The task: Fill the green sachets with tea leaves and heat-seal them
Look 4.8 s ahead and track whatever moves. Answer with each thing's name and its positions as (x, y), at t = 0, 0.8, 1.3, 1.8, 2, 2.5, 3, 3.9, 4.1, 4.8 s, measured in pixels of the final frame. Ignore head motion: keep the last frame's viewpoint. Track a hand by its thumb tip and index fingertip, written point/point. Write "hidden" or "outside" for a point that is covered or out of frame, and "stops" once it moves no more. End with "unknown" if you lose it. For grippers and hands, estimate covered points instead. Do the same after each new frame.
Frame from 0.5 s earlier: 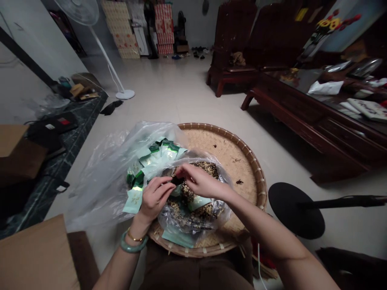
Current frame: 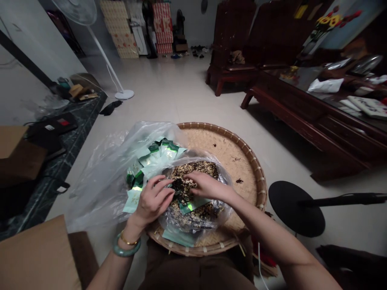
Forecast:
green foil sachet: (174, 188) (171, 187) (171, 187) (172, 188) (171, 189) (172, 188) (172, 188) (179, 187) (183, 187) (187, 194)
left hand: (170, 192)/(174, 192) (170, 193)/(173, 191) (169, 193)/(173, 191) (169, 194)/(173, 192) (169, 194)/(173, 192) (168, 193)/(172, 191) (171, 195)/(174, 193) (174, 193)/(180, 183) (173, 194)/(182, 186) (189, 205)/(192, 190)
right hand: (190, 190)/(182, 181) (184, 184)/(175, 174) (177, 194)/(174, 189) (181, 188)/(177, 186) (176, 185)/(171, 184) (190, 175)/(183, 168) (180, 188)/(178, 189) (188, 194)/(190, 194) (187, 199)/(186, 195) (196, 198)/(195, 201)

